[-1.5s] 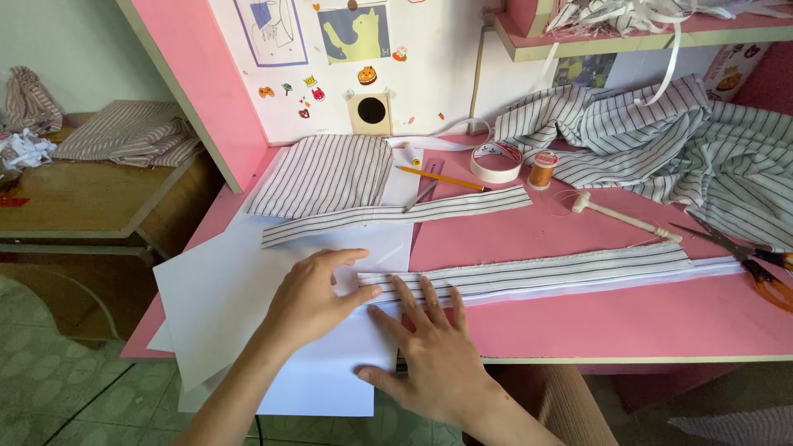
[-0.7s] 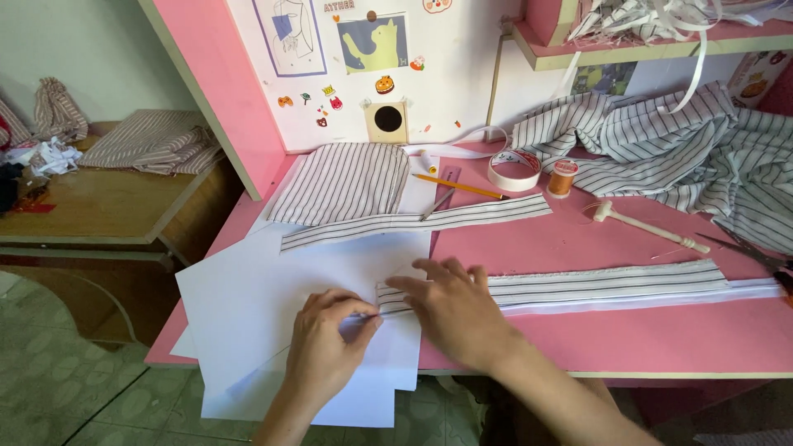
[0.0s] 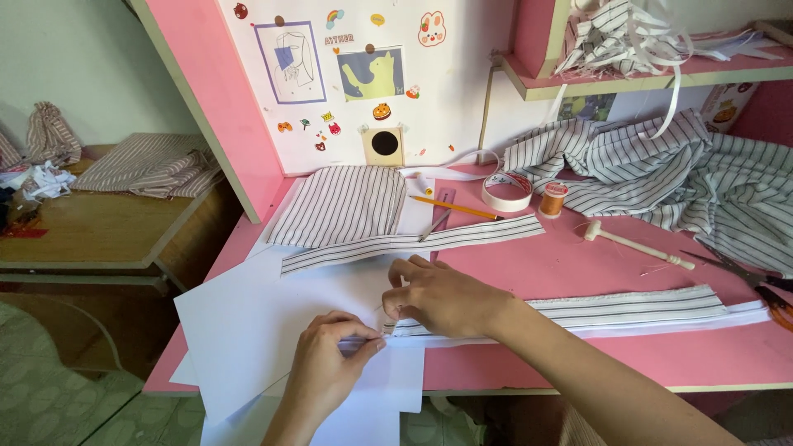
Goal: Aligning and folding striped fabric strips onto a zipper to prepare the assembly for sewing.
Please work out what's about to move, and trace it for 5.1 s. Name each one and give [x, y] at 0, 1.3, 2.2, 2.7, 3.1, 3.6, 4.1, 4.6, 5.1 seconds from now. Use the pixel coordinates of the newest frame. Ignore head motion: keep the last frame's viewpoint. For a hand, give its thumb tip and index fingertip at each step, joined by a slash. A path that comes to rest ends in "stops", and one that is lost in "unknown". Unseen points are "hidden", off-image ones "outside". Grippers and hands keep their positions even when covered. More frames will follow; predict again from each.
white zipper: [570, 332] [549, 327] [557, 323] stops
left hand: [381, 342]/[381, 338] [379, 341]/[374, 341] [418, 332]/[410, 333] [412, 326]/[409, 333] [393, 339]/[406, 335] [379, 318]/[392, 330] [385, 285]/[392, 317] [387, 312]/[393, 295] [380, 287]/[384, 288]
right hand: [393, 317]/[398, 322] [398, 305]/[402, 301] [414, 298]/[406, 285] [414, 307]/[400, 288] [407, 312]/[396, 303] [411, 320]/[391, 307] [414, 320]/[400, 312] [418, 322]/[391, 286] [410, 330]/[387, 295]

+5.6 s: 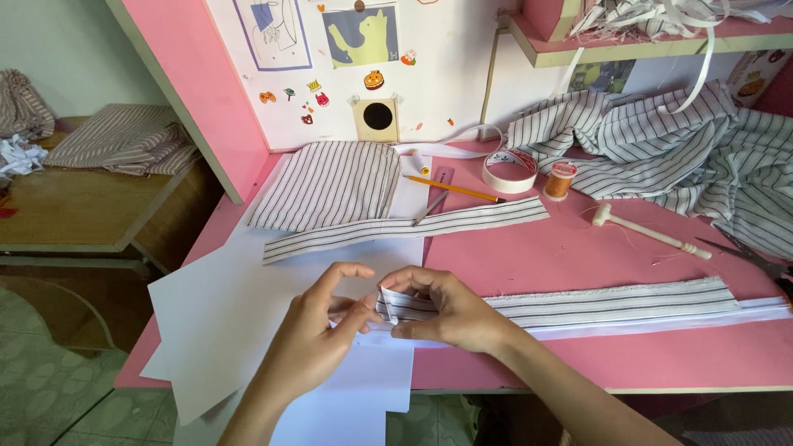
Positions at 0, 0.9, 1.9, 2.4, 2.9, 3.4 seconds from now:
striped fabric strip: [555, 307] [562, 315] [566, 315] [537, 329] [733, 259] outside
white zipper: [570, 330] [570, 330] [581, 338] [540, 351] [553, 324] [551, 333]
left hand: [375, 300]/[374, 283] [365, 292]/[369, 284] [374, 302]/[386, 305] [398, 324]/[398, 321] [401, 326]/[408, 321] [390, 324]/[399, 315]
right hand: [394, 334]/[380, 291] [390, 300]/[378, 303] [398, 301]/[385, 282] [550, 223]/[536, 221] outside outside

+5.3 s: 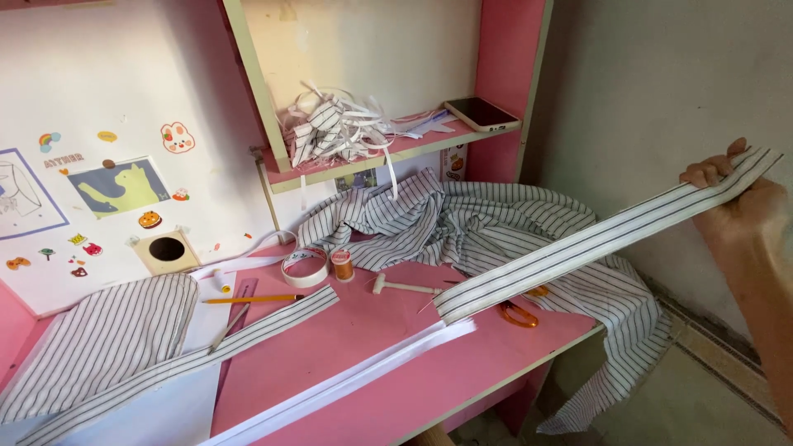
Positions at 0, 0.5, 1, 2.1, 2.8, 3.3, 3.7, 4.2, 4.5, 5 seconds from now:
striped fabric strip: [601, 239] [571, 265] [543, 310] [508, 315] [491, 319] [499, 318] [510, 317] [494, 321] [484, 319] [468, 329]
thin orange thread piece: hidden [329, 350] [329, 350] hidden [351, 370] [348, 368] [336, 340] [327, 330] [333, 330] [326, 335]
right hand: [751, 157]/[740, 144] [679, 195]/[675, 176] [689, 243]/[633, 230] [385, 389]/[385, 373] [381, 386]/[380, 379] [385, 383]/[382, 381] [408, 355]/[388, 361] [395, 357]/[375, 336] [366, 318]/[358, 313] [362, 363]/[368, 372]

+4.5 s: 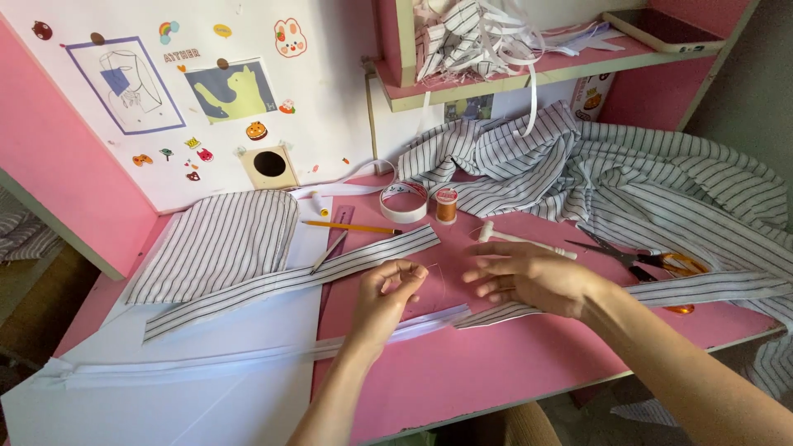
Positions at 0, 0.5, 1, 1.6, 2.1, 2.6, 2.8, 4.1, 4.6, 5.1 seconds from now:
striped fabric strip: [638, 295] [617, 302] [629, 319] [615, 341] [615, 341] [615, 341] [602, 351] [520, 379] [577, 402] [601, 365]
white zipper: [279, 356] [279, 356] [279, 356] [279, 356] [279, 356] [279, 356] [279, 356] [234, 378] [381, 341] [419, 334]
thin orange thread piece: [436, 273] [431, 277] [434, 271] [437, 274] [518, 216] hidden hidden hidden hidden hidden
left hand: [423, 273]/[424, 273] [415, 270]/[417, 271] [420, 274]/[419, 278] [425, 275]/[425, 274] [416, 274]/[419, 258] [457, 316]/[455, 309] [474, 373]/[465, 352] [373, 358]/[376, 348] [541, 328]/[522, 306] outside/[475, 437]
right hand: [481, 268]/[466, 260] [472, 316]/[477, 326] [458, 382]/[487, 368] [443, 287]/[451, 288] [531, 203]/[530, 200] [637, 228]/[618, 194] [683, 293]/[649, 276] [716, 365]/[698, 339] [721, 316]/[724, 302] [721, 273]/[731, 283]

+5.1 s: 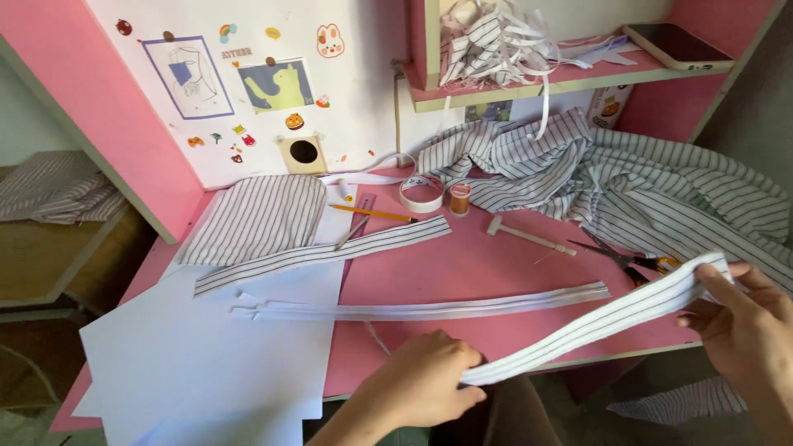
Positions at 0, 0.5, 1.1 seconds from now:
striped fabric strip: [576, 336] [447, 319] [442, 311]
left hand: [480, 395]/[467, 386] [296, 331]/[302, 327] [285, 320]/[281, 325]
right hand: [703, 273]/[710, 283] [632, 318]/[624, 309] [602, 308]/[600, 318]

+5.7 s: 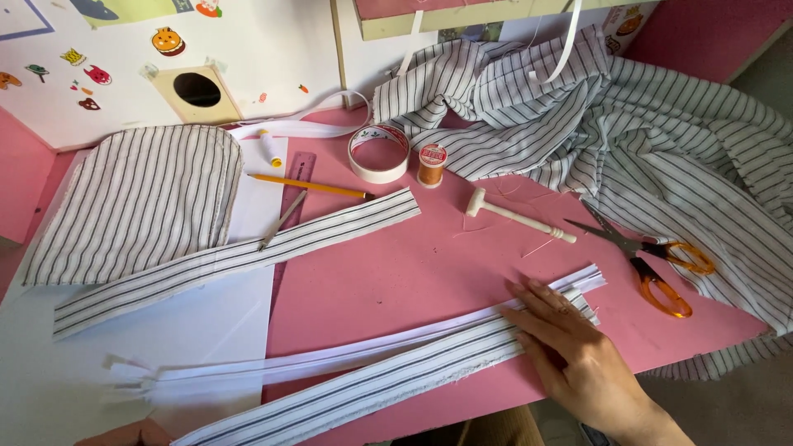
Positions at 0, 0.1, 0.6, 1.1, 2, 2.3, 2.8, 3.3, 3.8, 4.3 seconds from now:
striped fabric strip: [390, 379] [392, 378] [390, 383] [395, 376] [460, 348] [452, 353] [418, 367] [408, 371] [402, 370] [373, 383]
white zipper: [365, 351] [365, 351] [365, 351] [365, 351] [364, 349] [349, 361] [394, 344] [393, 343] [378, 345] [360, 355]
right hand: [521, 336]/[500, 300] [524, 337]/[498, 310] [518, 348]/[501, 321] [523, 360]/[546, 300] [523, 370]/[547, 301] [521, 367]/[547, 305] [504, 363]/[513, 305] [430, 407]/[439, 339] [443, 374]/[436, 338] [373, 365]/[358, 339]

